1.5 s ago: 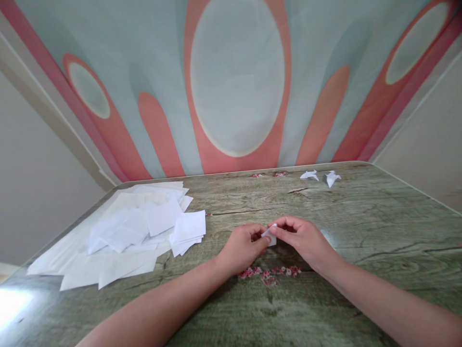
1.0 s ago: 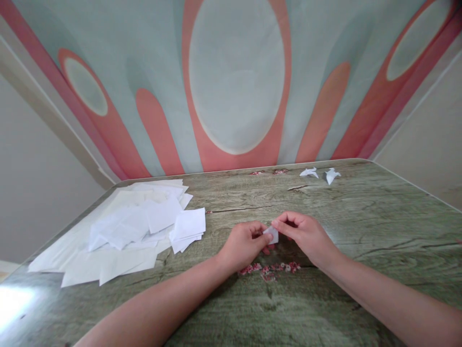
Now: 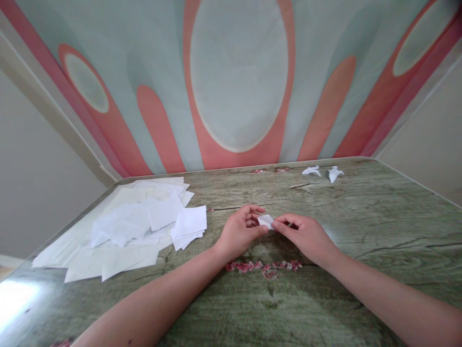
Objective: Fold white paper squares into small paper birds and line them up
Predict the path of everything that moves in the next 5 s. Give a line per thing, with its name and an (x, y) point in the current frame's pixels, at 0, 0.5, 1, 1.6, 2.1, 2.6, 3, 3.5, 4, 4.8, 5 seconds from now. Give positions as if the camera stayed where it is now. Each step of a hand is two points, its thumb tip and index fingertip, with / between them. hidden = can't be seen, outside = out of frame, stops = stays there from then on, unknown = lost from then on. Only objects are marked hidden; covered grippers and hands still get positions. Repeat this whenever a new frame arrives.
partly folded white paper bird: (266, 222) (268, 222) (272, 226) (275, 225) (271, 229) (272, 228) (268, 224) (265, 222) (266, 223) (270, 218) (272, 218)
left hand: (270, 229)/(265, 217) (269, 229)/(269, 213) (267, 229)/(271, 218) (272, 226)/(270, 217) (270, 228)/(269, 221) (272, 225)/(269, 221) (267, 219)/(262, 220) (266, 217)/(262, 220) (272, 226)/(265, 218) stops
right hand: (274, 224)/(272, 230) (274, 224)/(273, 230) (277, 221)/(269, 216) (274, 223)/(272, 219) (274, 227)/(271, 223) (274, 224)/(272, 223) (275, 222)/(271, 217) (275, 223)/(270, 220) (273, 225)/(274, 226) (271, 229)/(271, 225) (274, 227)/(270, 229)

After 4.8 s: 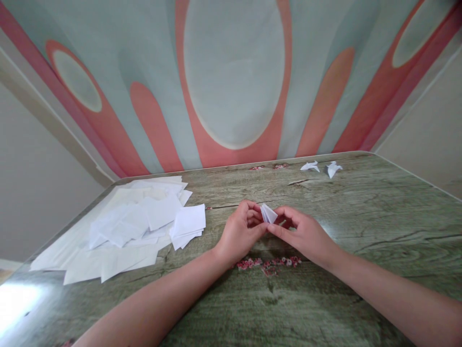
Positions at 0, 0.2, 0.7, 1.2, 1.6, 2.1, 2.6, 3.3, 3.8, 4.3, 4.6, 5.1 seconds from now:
left hand: (271, 225)/(262, 213) (269, 222)/(263, 215) (269, 224)/(266, 222) (271, 225)/(265, 216) (270, 222)/(264, 211) (270, 221)/(268, 220) (272, 223)/(267, 219) (276, 226)/(276, 224) (271, 222)/(268, 225) (271, 221)/(268, 218) (270, 224)/(267, 219) (268, 219)/(259, 218)
right hand: (270, 226)/(270, 223) (273, 224)/(268, 226) (273, 222)/(273, 224) (275, 220)/(274, 216) (274, 223)/(274, 219) (276, 223)/(271, 222) (273, 221)/(273, 227) (275, 219)/(277, 205) (276, 221)/(269, 211) (279, 222)/(265, 220) (271, 224)/(270, 225) (273, 221)/(268, 224)

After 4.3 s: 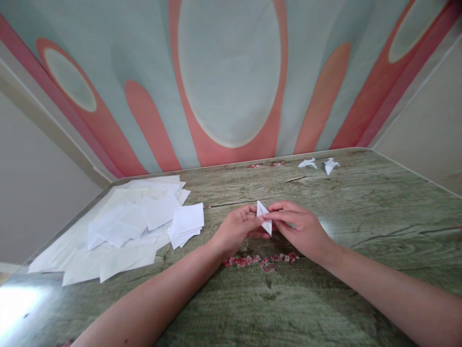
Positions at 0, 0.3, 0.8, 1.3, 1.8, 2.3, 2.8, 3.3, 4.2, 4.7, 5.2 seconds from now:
right hand: (276, 219)/(262, 218) (269, 221)/(268, 222) (270, 218)/(266, 222) (269, 220)/(262, 214) (270, 220)/(271, 221) (270, 219)/(270, 220) (271, 218)/(268, 219) (272, 217)/(269, 216) (272, 217)/(267, 213) (272, 216)/(272, 213) (273, 216)/(272, 210)

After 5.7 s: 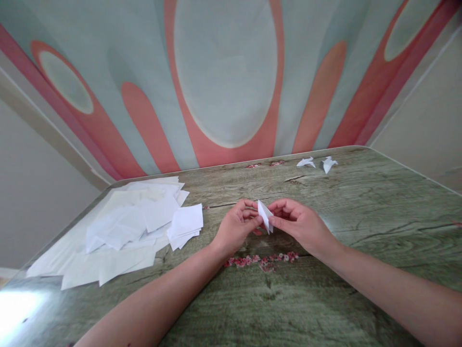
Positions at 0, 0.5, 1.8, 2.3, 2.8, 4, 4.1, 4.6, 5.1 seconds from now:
left hand: (267, 218)/(260, 211) (268, 220)/(261, 216) (273, 230)/(266, 226) (271, 224)/(261, 224) (269, 220)/(259, 214) (269, 222)/(267, 216) (270, 224)/(267, 216) (265, 222)/(267, 210) (268, 218)/(266, 220)
right hand: (269, 220)/(268, 212) (268, 220)/(268, 222) (272, 222)/(273, 226) (271, 224)/(274, 225) (269, 219)/(268, 216) (268, 221)/(267, 220) (268, 221)/(268, 221) (271, 216)/(266, 212) (270, 216)/(269, 221)

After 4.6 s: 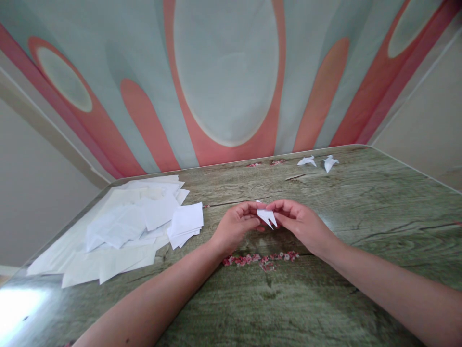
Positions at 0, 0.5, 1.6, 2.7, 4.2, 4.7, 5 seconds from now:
partly folded white paper bird: (266, 216) (264, 215) (269, 220) (271, 225) (265, 217) stops
left hand: (265, 221)/(268, 209) (268, 217)/(266, 219) (270, 222)/(270, 226) (273, 223)/(273, 228) (269, 218)/(263, 219) (266, 214)/(260, 213) (268, 214)/(270, 217)
right hand: (272, 215)/(267, 211) (271, 215)/(269, 220) (271, 213)/(267, 214) (269, 216)/(269, 218) stops

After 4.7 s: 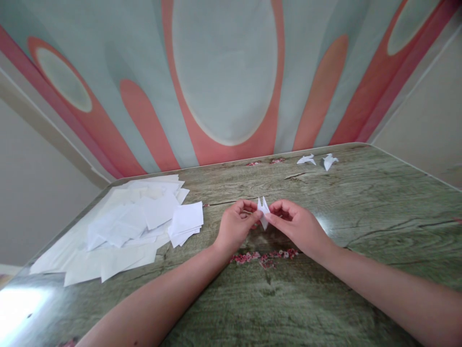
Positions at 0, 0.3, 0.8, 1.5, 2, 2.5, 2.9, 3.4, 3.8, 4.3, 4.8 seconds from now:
partly folded white paper bird: (263, 213) (266, 213) (266, 221) (264, 223) (262, 220) (261, 220) (262, 216) (262, 215) (266, 216) stops
left hand: (265, 212)/(260, 212) (267, 213)/(270, 215) (267, 214)/(264, 213) (267, 214)/(258, 220) (261, 214)/(253, 207) (260, 215)/(263, 211) (262, 225)/(265, 209) (264, 214)/(268, 211) (265, 215)/(261, 214) (267, 215)/(260, 216) (267, 218)/(258, 217)
right hand: (267, 216)/(267, 217) (266, 217)/(269, 218) (269, 215)/(269, 219) (266, 218)/(268, 224) (269, 216)/(263, 216) (268, 219)/(260, 215) (271, 216)/(260, 210) (270, 215)/(261, 211) (270, 212)/(266, 214) (271, 211)/(271, 214) (270, 213)/(270, 214)

